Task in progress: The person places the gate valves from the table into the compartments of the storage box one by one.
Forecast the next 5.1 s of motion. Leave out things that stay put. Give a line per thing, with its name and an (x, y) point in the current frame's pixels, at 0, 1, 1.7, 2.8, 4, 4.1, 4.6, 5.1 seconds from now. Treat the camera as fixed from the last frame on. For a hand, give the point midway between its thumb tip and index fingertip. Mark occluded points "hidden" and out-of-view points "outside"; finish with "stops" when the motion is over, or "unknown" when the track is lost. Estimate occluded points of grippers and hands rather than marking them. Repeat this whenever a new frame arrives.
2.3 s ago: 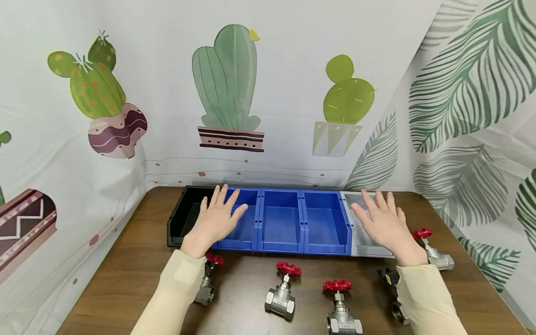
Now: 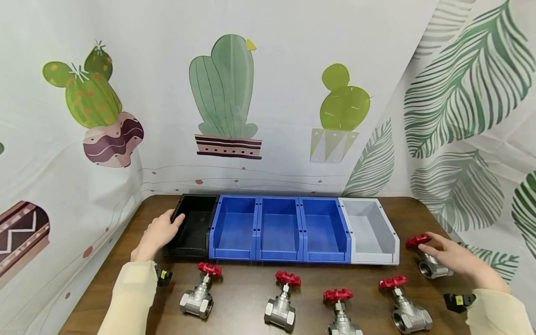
steel gate valve with red handwheel: (429, 260) (428, 260) (428, 261) (418, 246) (379, 229) (376, 227) (366, 224) (362, 228)
right hand: (429, 237) (427, 242) (426, 245) (415, 229) (375, 214) (373, 214) (363, 211) (359, 216)

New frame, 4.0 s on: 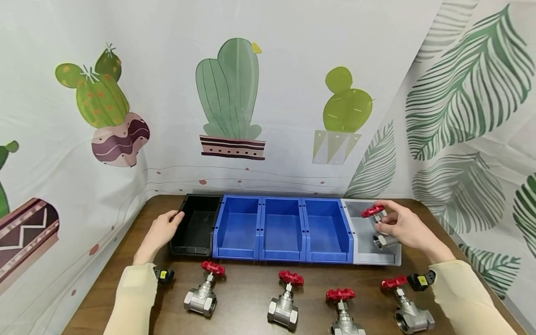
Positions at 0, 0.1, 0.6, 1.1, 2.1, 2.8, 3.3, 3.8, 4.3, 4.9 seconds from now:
steel gate valve with red handwheel: (381, 229) (378, 227) (368, 224) (364, 228) (366, 232) stops
right hand: (377, 215) (375, 214) (365, 212) (361, 216) (363, 222) (364, 223) (363, 219) (377, 229) (395, 262) (400, 283)

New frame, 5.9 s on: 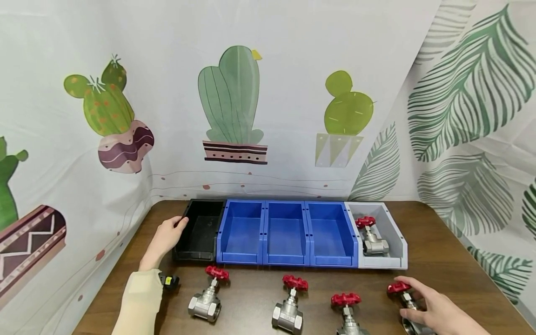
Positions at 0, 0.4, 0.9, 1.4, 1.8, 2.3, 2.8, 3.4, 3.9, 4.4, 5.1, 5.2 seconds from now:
steel gate valve with red handwheel: (412, 311) (412, 310) (407, 309) (404, 296) (391, 274) (360, 247) (342, 233) (329, 227) (325, 228) (324, 231) stops
right hand: (401, 298) (401, 298) (397, 298) (394, 284) (382, 261) (353, 235) (336, 222) (326, 215) (323, 217) (320, 221) stops

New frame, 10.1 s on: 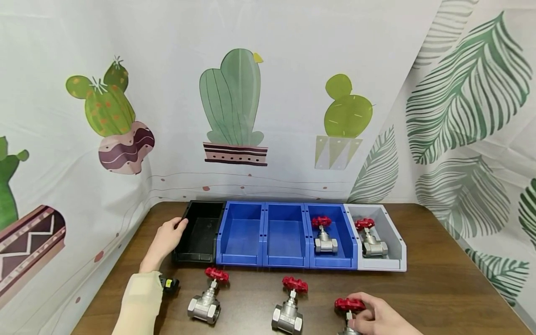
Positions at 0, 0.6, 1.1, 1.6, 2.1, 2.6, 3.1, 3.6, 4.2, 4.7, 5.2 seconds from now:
steel gate valve with red handwheel: (351, 326) (350, 326) (351, 317) (345, 296) (336, 283) (321, 263) (304, 242) (289, 233) (278, 228) (278, 227) (279, 232)
right hand: (351, 315) (348, 314) (345, 300) (338, 277) (327, 267) (313, 247) (299, 229) (287, 221) (278, 214) (278, 215) (279, 218)

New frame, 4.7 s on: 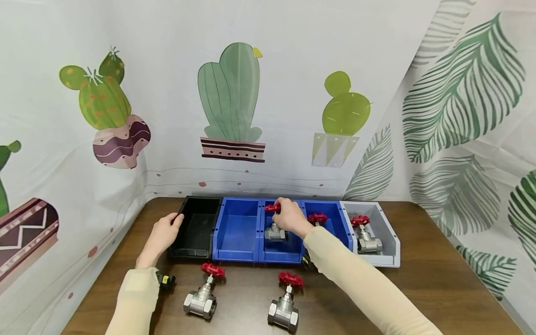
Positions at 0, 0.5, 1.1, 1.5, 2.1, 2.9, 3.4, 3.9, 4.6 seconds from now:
right hand: (275, 211) (276, 215) (279, 217) (279, 222) (275, 220) (276, 209) (303, 209) (353, 198) (385, 205)

